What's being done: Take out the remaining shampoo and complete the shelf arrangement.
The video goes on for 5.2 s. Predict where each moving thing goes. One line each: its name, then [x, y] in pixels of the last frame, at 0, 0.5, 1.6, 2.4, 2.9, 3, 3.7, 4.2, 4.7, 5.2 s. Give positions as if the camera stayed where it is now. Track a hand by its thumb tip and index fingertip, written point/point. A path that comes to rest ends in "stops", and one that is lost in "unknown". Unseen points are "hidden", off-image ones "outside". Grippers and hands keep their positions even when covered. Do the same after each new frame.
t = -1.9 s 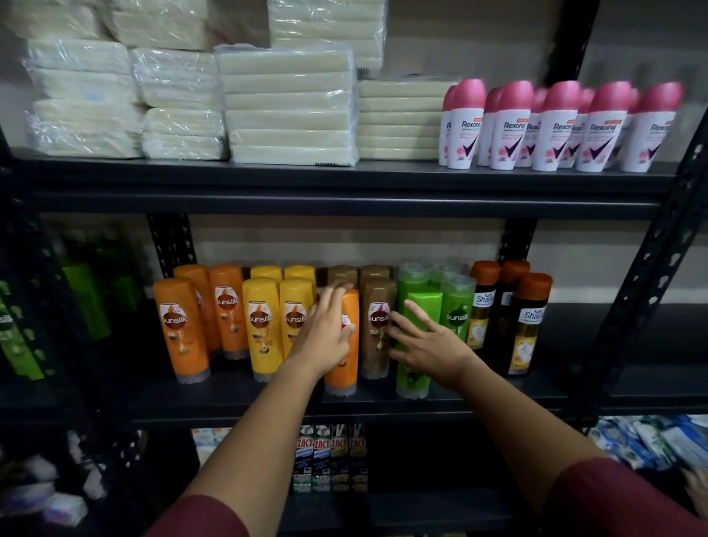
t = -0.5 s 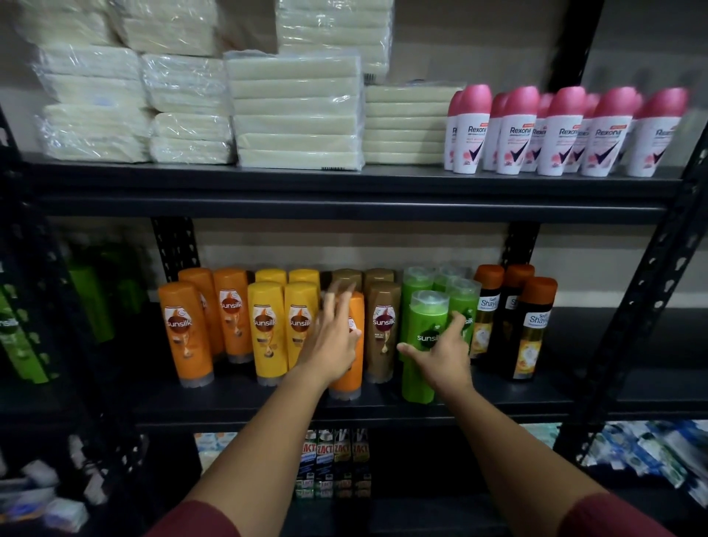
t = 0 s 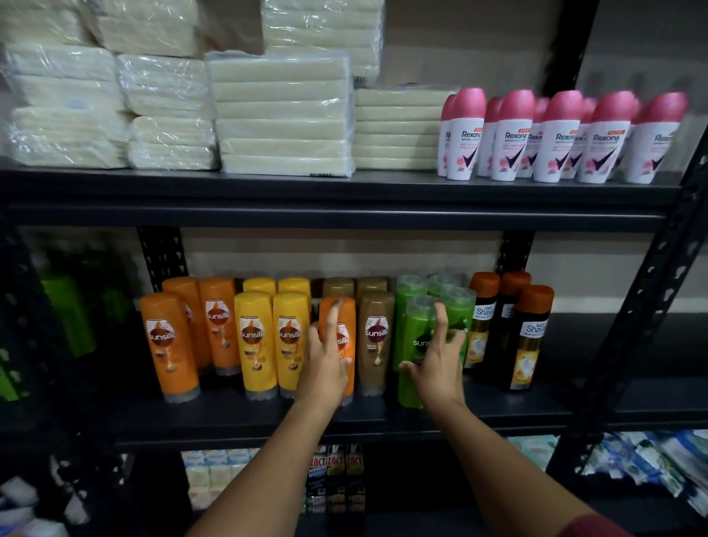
green Sunsilk shampoo bottle: [418, 352] [414, 346] [421, 338] stops
orange Sunsilk bottle: [337, 350] [337, 344] [337, 344] [337, 344] [337, 344] [337, 344] [337, 344] [339, 343] [325, 358] [268, 363]
left hand: [346, 357]/[333, 298] [346, 351]/[335, 292] [440, 337]/[426, 287] [428, 342]/[426, 287] [429, 340]/[426, 287] [430, 340]/[426, 287] [391, 322]/[396, 296] [347, 321]/[340, 289] [329, 333]/[327, 298] [270, 338]/[268, 301]
right hand: [407, 365]/[438, 299] [405, 356]/[434, 296] [451, 339]/[472, 286] [448, 342]/[466, 289] [450, 342]/[464, 290] [451, 342]/[464, 291] [436, 365]/[458, 340] [366, 420]/[362, 397] [354, 419]/[353, 400] [321, 420]/[319, 403]

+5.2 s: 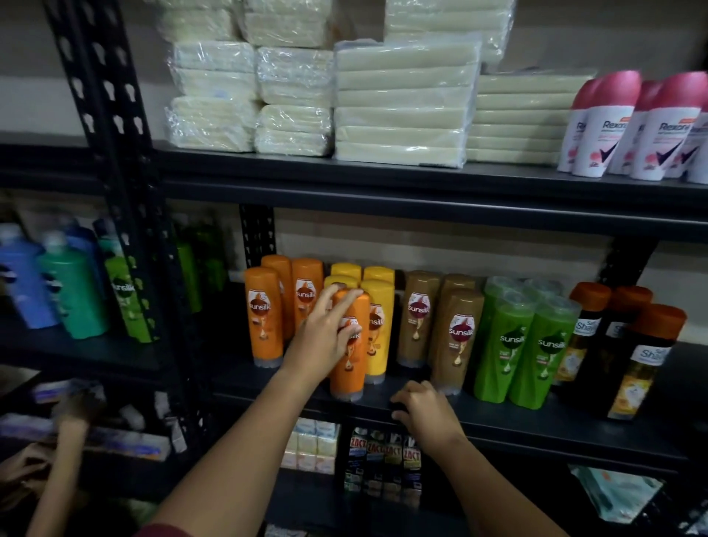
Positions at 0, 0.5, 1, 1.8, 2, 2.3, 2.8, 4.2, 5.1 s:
orange Sunsilk bottle: [351, 345] [347, 344] [311, 340] [298, 326] [297, 323] stops
left hand: [358, 322]/[360, 287] [310, 356]/[307, 327] [276, 383]/[276, 369] [268, 295]/[263, 268] [268, 295]/[264, 265] [267, 296]/[264, 264] [269, 294]/[265, 263] [314, 295]/[311, 259] [347, 301]/[345, 280]
right hand: [394, 409]/[392, 393] [331, 340]/[375, 288] [295, 340]/[326, 285] [291, 318]/[292, 269] [289, 316]/[293, 263] [284, 331]/[289, 264] [292, 302]/[291, 269] [324, 306]/[334, 268] [377, 308]/[377, 299]

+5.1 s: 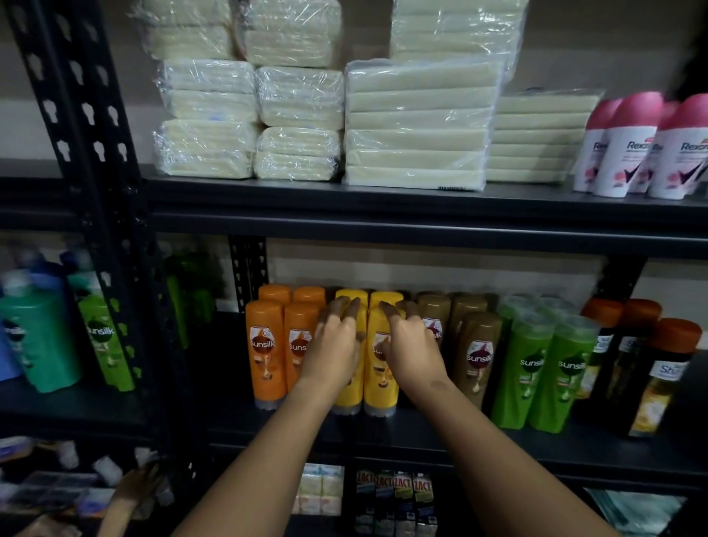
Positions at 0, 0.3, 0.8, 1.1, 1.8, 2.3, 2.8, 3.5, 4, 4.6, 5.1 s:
left hand: [358, 332]/[353, 309] [377, 340]/[380, 298] outside/[399, 501] outside outside outside outside outside outside outside outside
right hand: [391, 339]/[390, 329] [384, 343]/[396, 305] outside/[433, 501] outside outside outside outside outside outside outside outside

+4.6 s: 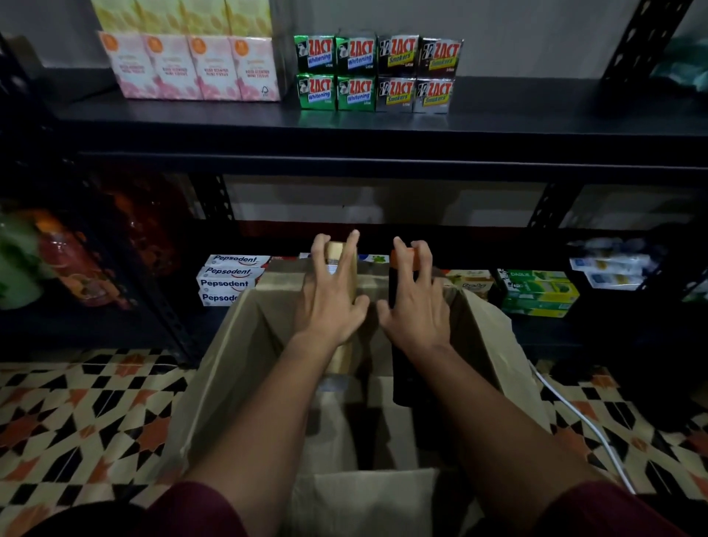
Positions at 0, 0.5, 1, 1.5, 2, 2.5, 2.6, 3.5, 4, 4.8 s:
gold-brown Sunsilk bottle: [336, 318] [337, 306] outside hidden hidden hidden hidden hidden hidden hidden
black shampoo bottle with orange cap: [407, 327] [399, 284] hidden hidden hidden hidden hidden hidden hidden hidden
left hand: [364, 297]/[351, 233] [363, 307]/[353, 247] [382, 23]/outside unknown
right hand: [380, 302]/[401, 239] [376, 309]/[401, 244] [409, 45]/outside unknown

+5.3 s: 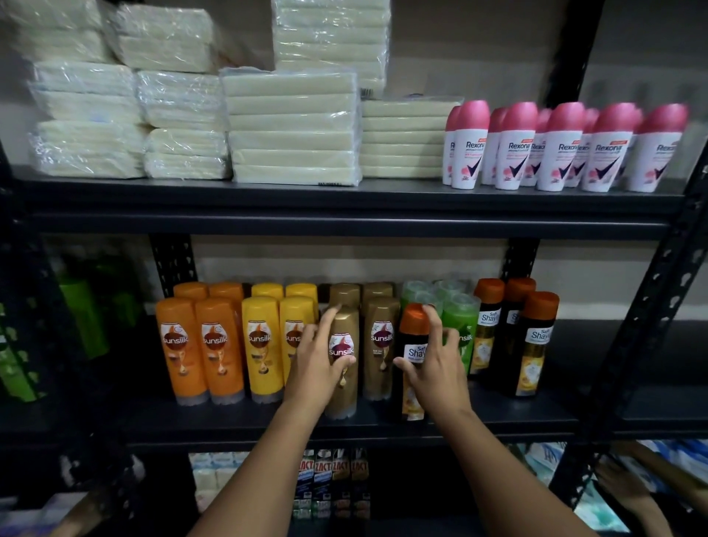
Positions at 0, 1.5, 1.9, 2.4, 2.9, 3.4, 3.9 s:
gold-brown Sunsilk bottle: [342, 363] [345, 349] stops
black shampoo bottle with orange cap: [413, 364] [415, 362] [460, 364] [504, 359] [513, 356] [505, 346] [505, 344]
left hand: [352, 355]/[335, 304] [372, 381]/[371, 338] [413, 418]/[416, 406] [456, 420]/[450, 413] [520, 355]/[514, 300] [497, 343]/[503, 296] [498, 343]/[509, 287]
right hand: [397, 358]/[428, 304] [404, 358]/[436, 304] [448, 359]/[488, 308] [489, 355]/[529, 305] [546, 324]/[557, 291] [546, 339]/[544, 290] [541, 344]/[544, 288]

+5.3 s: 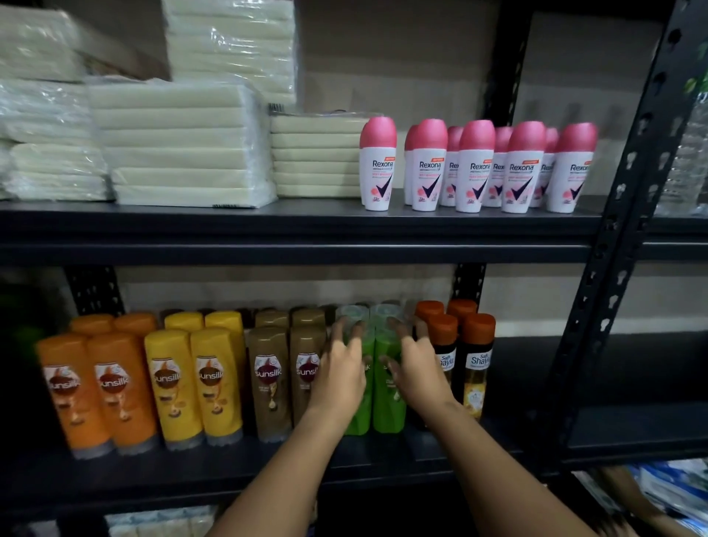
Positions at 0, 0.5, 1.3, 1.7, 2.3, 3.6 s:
black shampoo bottle with orange cap: [439, 369] [439, 369] [436, 372] [435, 371] [435, 372] [425, 374]
black shampoo bottle with orange cap: [475, 367] [475, 367] [483, 369] [477, 370] [476, 370] [459, 372]
left hand: [360, 357]/[356, 331] [360, 356]/[357, 324] [451, 349]/[448, 310] [438, 358]/[446, 308] [437, 361]/[449, 310] [267, 353]/[269, 334]
right hand: [384, 358]/[394, 331] [383, 357]/[393, 339] [461, 348]/[472, 328] [477, 362]/[478, 319] [474, 361]/[474, 317] [305, 353]/[306, 341]

